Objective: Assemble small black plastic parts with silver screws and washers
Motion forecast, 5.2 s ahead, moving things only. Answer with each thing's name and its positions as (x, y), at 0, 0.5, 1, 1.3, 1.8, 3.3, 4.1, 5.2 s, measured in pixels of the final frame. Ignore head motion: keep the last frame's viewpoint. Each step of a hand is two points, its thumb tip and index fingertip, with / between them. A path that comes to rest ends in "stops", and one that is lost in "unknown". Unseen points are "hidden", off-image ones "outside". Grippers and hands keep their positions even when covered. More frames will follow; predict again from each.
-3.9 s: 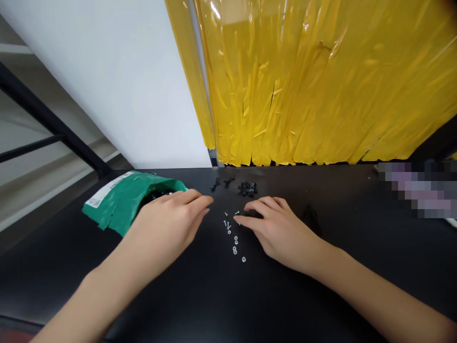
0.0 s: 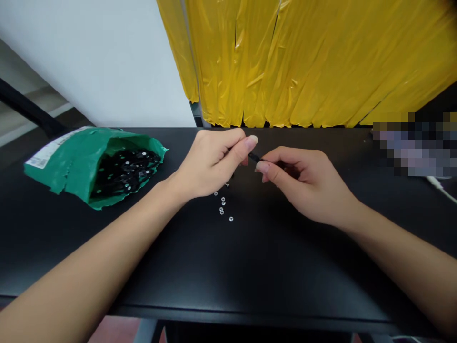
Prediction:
small black plastic joint piece: (252, 155) (252, 144) (242, 135) (245, 140) (234, 135) (231, 140) (245, 155) (247, 152)
left hand: (257, 140)/(244, 164) (261, 147)/(263, 148) (246, 142)/(247, 146) (245, 146)/(251, 142) (234, 144)/(235, 137) (229, 141)/(244, 139) (253, 165)/(243, 150) (251, 158)/(252, 154)
right hand: (257, 167)/(261, 181) (262, 168)/(271, 186) (251, 195)/(238, 190) (241, 204)/(216, 189) (241, 196)/(228, 193) (259, 174)/(248, 173) (265, 165)/(253, 151) (291, 172)/(286, 175)

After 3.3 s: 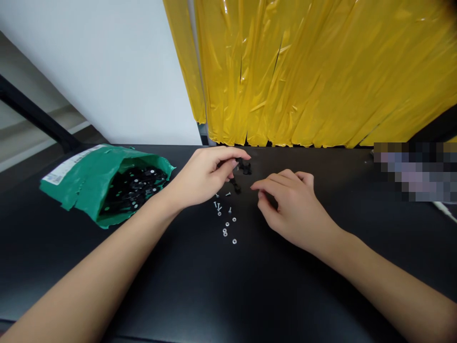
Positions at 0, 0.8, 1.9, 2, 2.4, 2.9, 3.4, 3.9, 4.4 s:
small black plastic joint piece: (236, 162) (250, 178) (252, 174) (250, 176) (247, 171) (261, 170) (264, 175) (265, 181) (260, 189)
thin black plastic arm: hidden hidden (299, 198) (304, 193) (293, 187) (274, 176) (272, 175) (268, 185) (264, 189)
left hand: (235, 163)/(249, 161) (258, 187)/(248, 172) (256, 180)/(257, 176) (256, 181)/(255, 178) (257, 178)/(249, 171) (265, 173)/(258, 173) (269, 175)/(265, 173) (273, 178)/(266, 185) (264, 196)/(259, 192)
right hand: (264, 194)/(252, 193) (269, 187)/(258, 174) (296, 193)/(291, 195) (305, 197)/(298, 196) (291, 189)/(290, 195) (275, 179)/(268, 179) (280, 178)/(274, 182) (275, 186)/(271, 191) (273, 192)/(265, 192)

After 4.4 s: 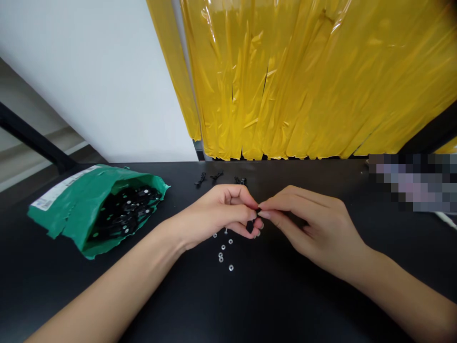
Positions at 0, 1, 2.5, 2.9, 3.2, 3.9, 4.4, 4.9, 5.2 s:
small black plastic joint piece: (256, 211) (257, 215) (246, 189) (253, 190) (258, 191) (253, 188) (251, 181) (255, 190) hidden
thin black plastic arm: (259, 211) (261, 213) (263, 196) (264, 194) (264, 193) (265, 190) (263, 190) (257, 204) hidden
left hand: (260, 217)/(255, 213) (260, 223)/(257, 217) (260, 194)/(253, 189) (258, 203)/(269, 193) (268, 197)/(265, 183) (268, 195)/(259, 187) (264, 189)/(250, 175) (260, 198)/(262, 184) (268, 218)/(269, 198)
right hand: (270, 213)/(260, 214) (263, 215)/(259, 215) (269, 200)/(270, 215) (264, 202)/(267, 221) (266, 201)/(267, 218) (268, 200)/(260, 209) (267, 197)/(258, 200) (267, 199)/(261, 199) (260, 212)/(264, 217)

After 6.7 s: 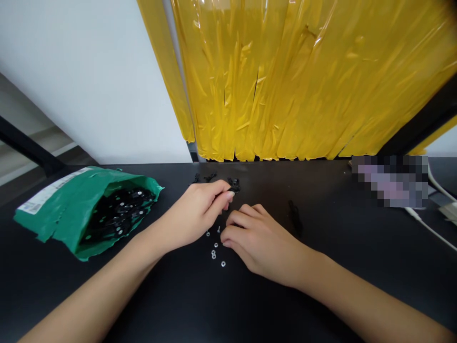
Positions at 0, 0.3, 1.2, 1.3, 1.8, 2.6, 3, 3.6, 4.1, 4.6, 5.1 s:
small black plastic joint piece: (229, 189) (232, 193) (241, 203) (241, 203) (242, 210) (244, 204) (246, 208) (241, 224) (242, 223) (222, 201) (228, 201)
silver washer: (228, 231) (237, 216) (245, 203) (246, 203) (248, 216) hidden hidden hidden hidden hidden hidden
small silver screw: (218, 230) (218, 230) (218, 230) (218, 230) (218, 230) (218, 230) (218, 230) (218, 230) (218, 230) (218, 230) (227, 219)
left hand: (233, 192)/(226, 209) (235, 196)/(228, 214) (243, 207)/(233, 225) (244, 209)/(234, 226) (243, 215)/(234, 227) (241, 207)/(240, 217) (244, 212)/(243, 222) (253, 219)/(246, 239) (245, 225)/(242, 237) (228, 188)/(223, 196) (230, 193)/(226, 194)
right hand: (228, 240)/(227, 247) (241, 218)/(235, 222) (247, 205)/(247, 205) (248, 206)/(248, 205) (245, 212)/(242, 208) (244, 216)/(246, 204) (252, 216)/(245, 216) (255, 228)/(244, 227) (251, 225)/(253, 237) (236, 224)/(225, 222) (233, 218)/(229, 224)

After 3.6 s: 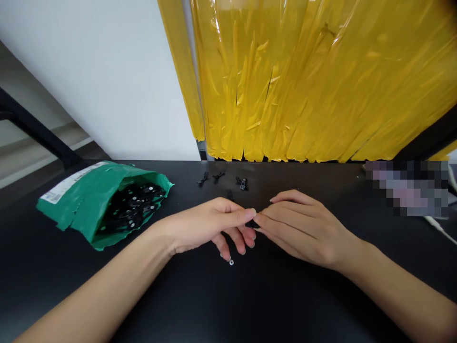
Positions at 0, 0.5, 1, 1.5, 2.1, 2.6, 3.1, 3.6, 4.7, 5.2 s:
small black plastic joint piece: (251, 223) (251, 223) (231, 199) (238, 200) (246, 200) (246, 203) (248, 209) (252, 224) (254, 223) (258, 218)
small silver screw: (227, 228) (227, 228) (227, 228) (236, 217) (251, 200) (250, 202) hidden hidden hidden hidden
left hand: (265, 218)/(255, 238) (255, 225)/(251, 236) (238, 186)/(232, 194) (240, 192)/(236, 193) (251, 209)/(248, 205) (252, 213)/(252, 213) (252, 216)/(251, 218) (258, 236)/(255, 234) (260, 230)/(262, 233) (262, 219)/(262, 226)
right hand: (265, 228)/(255, 227) (261, 225)/(262, 237) (244, 223)/(233, 221) (243, 217)/(238, 222) (255, 202)/(251, 205) (254, 204)/(251, 207) (263, 213)/(251, 212) (263, 228)/(257, 230) (263, 227)/(254, 231) (265, 220)/(252, 222)

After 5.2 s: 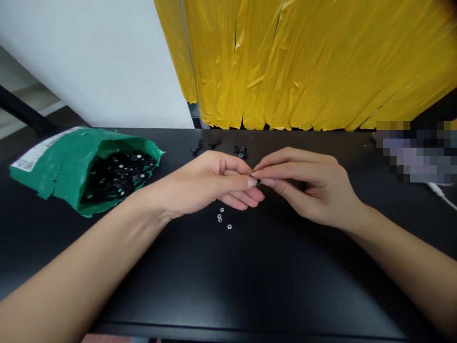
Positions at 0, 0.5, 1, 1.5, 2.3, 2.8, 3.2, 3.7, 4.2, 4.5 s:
small black plastic joint piece: (257, 181) (256, 178) (258, 178) (255, 179) (269, 165) (270, 160) (271, 166) (264, 170) (264, 172) (266, 173)
thin black plastic arm: hidden hidden hidden hidden (259, 174) (265, 176) (270, 180) (264, 181) (265, 190) (267, 184)
silver washer: hidden hidden (261, 178) hidden hidden hidden (273, 167) hidden hidden hidden
left hand: (262, 182)/(262, 190) (261, 182)/(263, 188) (262, 181)/(261, 188) (262, 180)/(263, 187) (263, 165)/(272, 186) (263, 147)/(257, 152) (274, 161)/(269, 166) (273, 168)/(258, 177) (271, 167)/(259, 174) (275, 169)/(259, 177)
right hand: (266, 182)/(251, 184) (265, 182)/(258, 182) (265, 182)/(253, 177) (261, 182)/(260, 180) (271, 170)/(259, 161) (272, 160)/(261, 156) (274, 170)/(269, 159) (267, 171)/(260, 159) (265, 171)/(259, 168) (268, 172)/(265, 169)

